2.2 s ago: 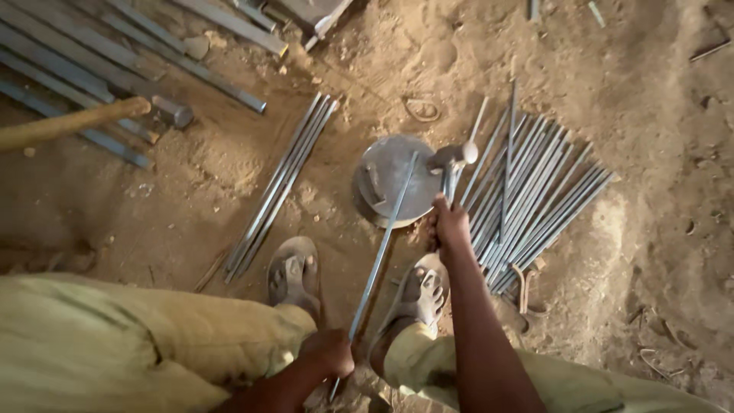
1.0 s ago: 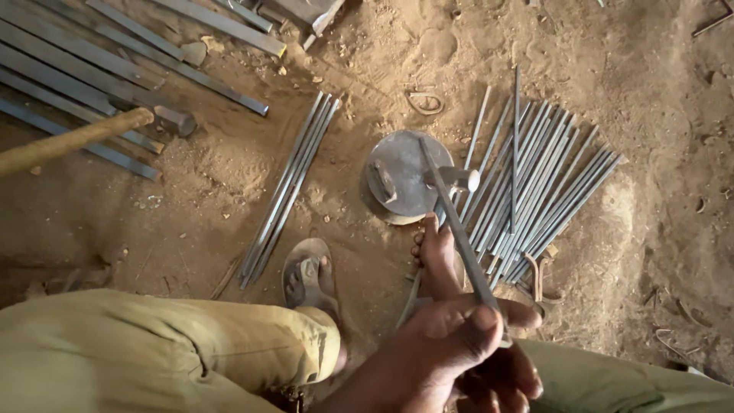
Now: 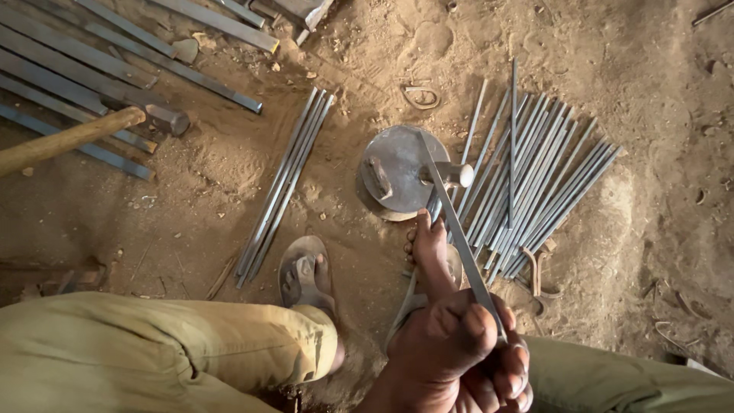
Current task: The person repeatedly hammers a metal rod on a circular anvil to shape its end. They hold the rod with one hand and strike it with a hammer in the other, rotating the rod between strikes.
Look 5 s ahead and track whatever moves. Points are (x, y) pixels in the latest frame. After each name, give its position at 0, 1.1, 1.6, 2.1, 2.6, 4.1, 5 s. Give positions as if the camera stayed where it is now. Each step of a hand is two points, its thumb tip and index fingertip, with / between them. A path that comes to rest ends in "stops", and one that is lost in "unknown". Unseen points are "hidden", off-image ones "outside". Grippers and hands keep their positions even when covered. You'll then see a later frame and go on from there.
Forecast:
square metal rod: (455, 227) (445, 227) (443, 233) (449, 235) (451, 236) (412, 263) (391, 237)
small metal-handled hammer: (439, 189) (439, 189) (439, 189) (442, 189) (443, 191) (450, 189) (471, 131)
left hand: (477, 311)/(495, 331) (467, 305)/(482, 333) (446, 307)/(495, 262) (452, 321)/(452, 246) (471, 323)/(461, 259) (408, 406)/(406, 384) (380, 380)/(384, 358)
right hand: (421, 209)/(420, 220) (420, 213)/(421, 217) (421, 213)/(412, 233) (422, 217)/(416, 232) (425, 217)/(420, 227) (446, 206)/(432, 219) (455, 150)/(458, 151)

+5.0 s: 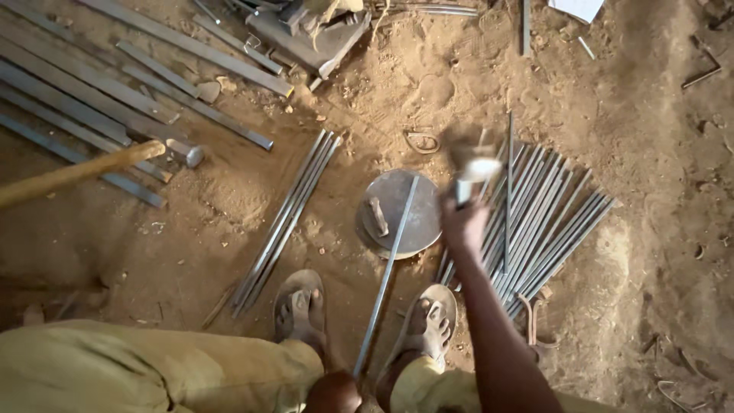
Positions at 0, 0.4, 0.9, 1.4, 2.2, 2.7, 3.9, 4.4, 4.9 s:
square metal rod: (387, 275) (385, 277) (383, 278) (384, 283) (390, 280) (408, 269) (413, 247) (439, 286) (441, 289)
small metal-handled hammer: (467, 178) (519, 160) (449, 182) (485, 177) (437, 208) (429, 232) (432, 235) (429, 241) (428, 241)
left hand: outside/(373, 401) outside/(374, 400) outside/(374, 399) outside/(376, 396) outside/(390, 386) (414, 342)/(413, 310) (417, 299)/(438, 287) (455, 346)/(483, 340) (464, 363)/(483, 333)
right hand: (451, 195)/(455, 196) (481, 186)/(480, 188) (434, 212)/(445, 214) (456, 191)/(469, 190) (431, 235)/(444, 237) (414, 258)/(420, 267) (456, 275)/(431, 265) (410, 263)/(418, 270) (409, 262)/(415, 262)

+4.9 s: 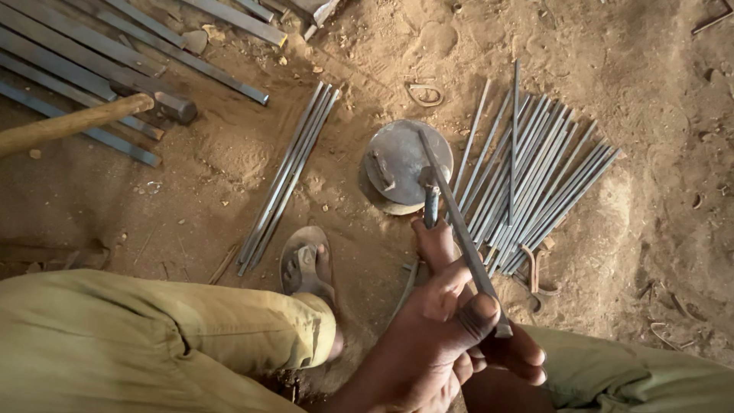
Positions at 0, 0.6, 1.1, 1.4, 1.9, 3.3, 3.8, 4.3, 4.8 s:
left hand: (487, 289)/(498, 271) (488, 294)/(497, 272) (481, 296)/(489, 264) (485, 300)/(489, 260) (485, 298)/(489, 263) (489, 299)/(471, 261) (485, 299)/(476, 275) (479, 293)/(482, 268) (474, 289)/(487, 269)

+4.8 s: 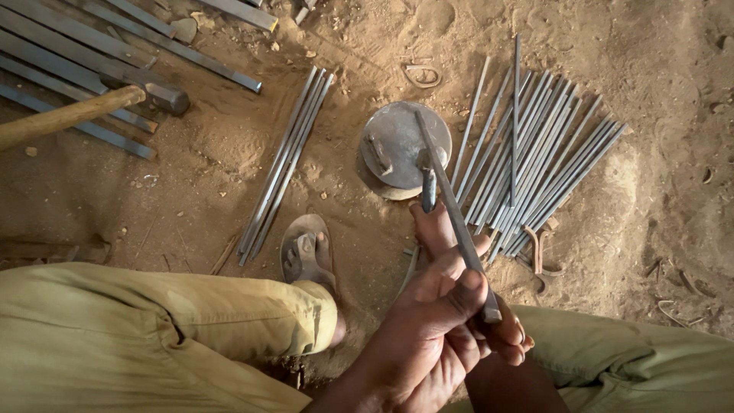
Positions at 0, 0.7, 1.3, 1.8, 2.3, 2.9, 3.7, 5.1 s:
square metal rod: (452, 209) (451, 210) (454, 211) (454, 216) (454, 218) (467, 207) stops
left hand: (470, 271)/(486, 250) (470, 277)/(494, 260) (481, 281)/(471, 252) (481, 285)/(475, 256) (487, 274)/(476, 270) (486, 275)/(513, 251) (490, 272)/(490, 231) (489, 285)/(486, 242)

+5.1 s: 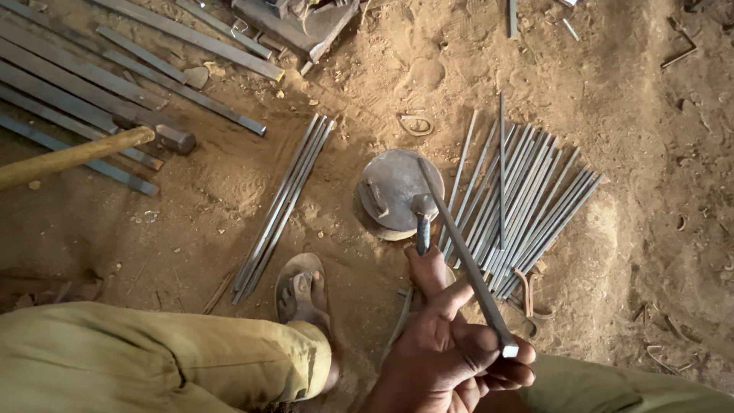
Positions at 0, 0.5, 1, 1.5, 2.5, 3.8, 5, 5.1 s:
left hand: (485, 329)/(479, 286) (484, 329)/(480, 285) (484, 325)/(475, 286) (477, 328)/(472, 278) (480, 330)/(479, 282) (469, 321)/(488, 292) stops

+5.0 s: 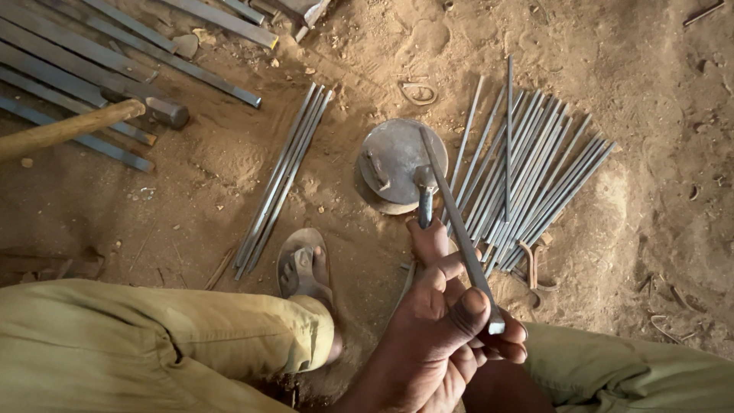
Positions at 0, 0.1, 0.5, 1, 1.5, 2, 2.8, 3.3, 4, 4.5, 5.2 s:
square metal rod: (456, 224) (456, 224) (457, 225) (452, 225) (449, 222) (450, 224) (447, 225) (441, 225) (441, 225) (443, 221) (447, 222)
left hand: (475, 288)/(476, 261) (474, 288)/(474, 262) (480, 294)/(491, 269) (472, 301)/(492, 271) (461, 300)/(494, 277) (469, 294)/(497, 273) (463, 279)/(493, 268) (453, 283)/(494, 256) (450, 282)/(490, 251) (451, 276)/(492, 260) (457, 278)/(508, 292)

